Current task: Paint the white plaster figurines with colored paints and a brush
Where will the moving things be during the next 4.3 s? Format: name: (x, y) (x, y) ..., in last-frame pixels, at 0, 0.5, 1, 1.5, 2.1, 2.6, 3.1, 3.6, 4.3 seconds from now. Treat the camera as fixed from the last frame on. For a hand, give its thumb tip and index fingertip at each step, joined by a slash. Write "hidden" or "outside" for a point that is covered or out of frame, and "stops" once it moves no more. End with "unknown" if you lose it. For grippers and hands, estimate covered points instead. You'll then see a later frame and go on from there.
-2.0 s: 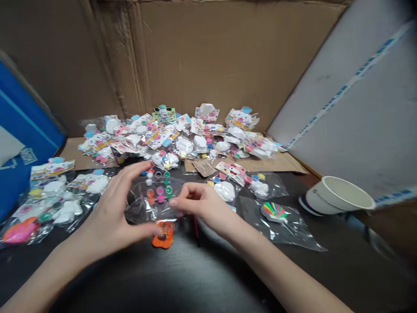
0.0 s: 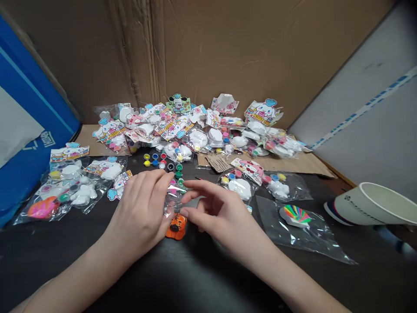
orange tiger figurine: (176, 228) (176, 228) (176, 228) (188, 209) (186, 190) (168, 200) (159, 193) (164, 201) (161, 190)
clear plastic bag: (172, 202) (179, 205) (146, 184) (157, 193) (167, 213) (166, 214) (161, 201) (163, 202) (160, 196)
left hand: (167, 197)/(176, 176) (170, 202)/(180, 181) (157, 182)/(156, 169) (164, 197)/(161, 167) (174, 226)/(177, 181) (176, 224)/(176, 180) (179, 209)/(160, 171) (163, 183)/(165, 174) (164, 187)/(162, 174)
right hand: (176, 210)/(175, 190) (179, 195)/(186, 205) (184, 215)/(185, 192) (193, 224)/(182, 195) (196, 205)/(181, 169) (179, 214)/(165, 180) (165, 200)/(179, 192) (177, 172)/(190, 168) (173, 170)/(175, 176)

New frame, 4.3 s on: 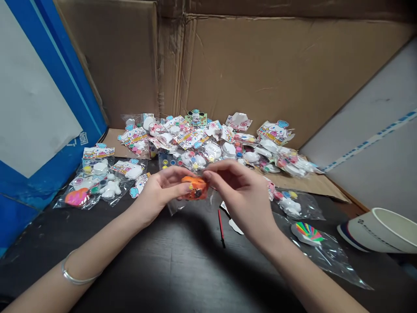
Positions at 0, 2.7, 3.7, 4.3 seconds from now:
orange tiger figurine: (194, 188) hidden (77, 188) (77, 188)
clear plastic bag: (189, 193) hidden (80, 188) (80, 188)
rainbow shell figurine: (308, 233) (289, 219) (197, 216) (197, 216)
right hand: (205, 172)/(205, 178) (286, 226)/(284, 201) (227, 204)/(233, 215) (226, 226)/(226, 228)

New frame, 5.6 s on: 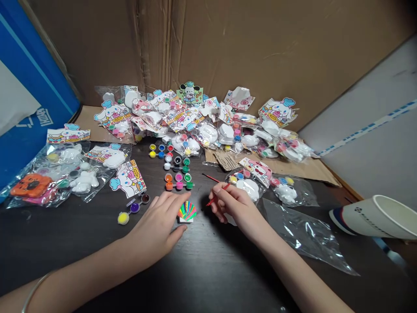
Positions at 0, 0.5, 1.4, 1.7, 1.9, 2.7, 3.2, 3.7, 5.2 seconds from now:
red paintbrush: (212, 201) (212, 198) (218, 192) (215, 189) (214, 191) (213, 193) (214, 192) (215, 192) hidden
right hand: (208, 185)/(210, 198) (211, 181)/(211, 195) (214, 179)/(212, 193) (216, 180)/(210, 190) (215, 181)/(208, 194) (216, 179)/(209, 193) (214, 181)/(211, 192) (214, 181)/(216, 189) unknown

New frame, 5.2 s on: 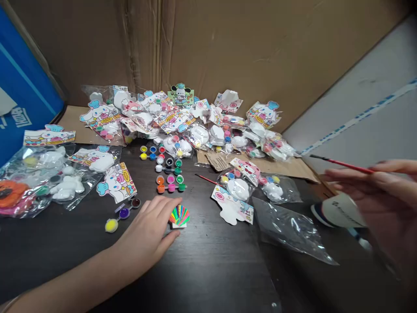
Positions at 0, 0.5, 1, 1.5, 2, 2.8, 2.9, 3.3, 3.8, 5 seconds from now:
red paintbrush: hidden hidden (275, 165) (177, 168) (177, 165) stops
left hand: (172, 224)/(180, 205) (173, 223)/(180, 203) (169, 226)/(176, 198) stops

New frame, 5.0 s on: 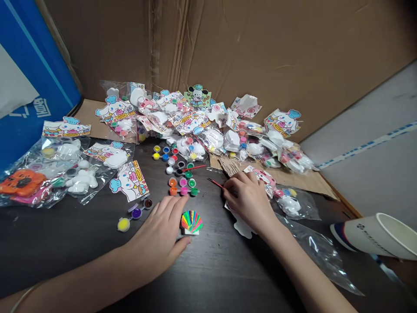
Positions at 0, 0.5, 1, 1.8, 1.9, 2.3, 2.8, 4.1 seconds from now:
red paintbrush: (218, 184) (228, 177) (232, 199) (224, 218) (222, 218) (222, 215) stops
left hand: (184, 233)/(189, 201) (184, 232)/(191, 201) (185, 235)/(193, 201) (186, 238)/(194, 201) (185, 240)/(194, 202) (185, 241)/(194, 203) (185, 232)/(194, 206) (185, 232)/(194, 207)
right hand: (224, 187)/(224, 192) (231, 184)/(232, 188) (231, 197)/(235, 197) (227, 199)/(223, 209) (227, 199)/(219, 209) (226, 202)/(225, 210) (216, 205)/(213, 215) (216, 206)/(212, 219)

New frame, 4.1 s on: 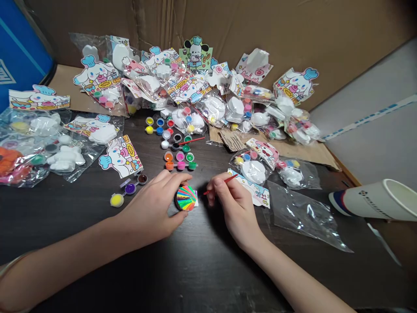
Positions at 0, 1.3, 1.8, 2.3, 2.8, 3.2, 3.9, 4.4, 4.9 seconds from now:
red paintbrush: (220, 183) (219, 188) (220, 187) (239, 184) (241, 184) (251, 179) (323, 166) (290, 168) (236, 178)
yellow, purple and brown paint pot strip: (130, 189) (130, 189) (130, 189) (130, 189) (137, 188) (164, 177) (210, 177) (214, 177) (214, 177)
left hand: (181, 205)/(191, 181) (182, 204)/(192, 181) (181, 205)/(192, 181) (140, 187)/(137, 161) (126, 199)/(123, 185) (152, 182)/(153, 166) (195, 176)/(200, 159) (172, 191)/(165, 174) (194, 204)/(197, 180)
right hand: (214, 177)/(209, 191) (212, 181)/(208, 196) (212, 182)/(207, 198) (231, 178)/(224, 191) (232, 177)/(223, 186) (245, 173)/(231, 181) (319, 156)/(290, 163) (286, 161)/(266, 168) (232, 174)/(225, 184)

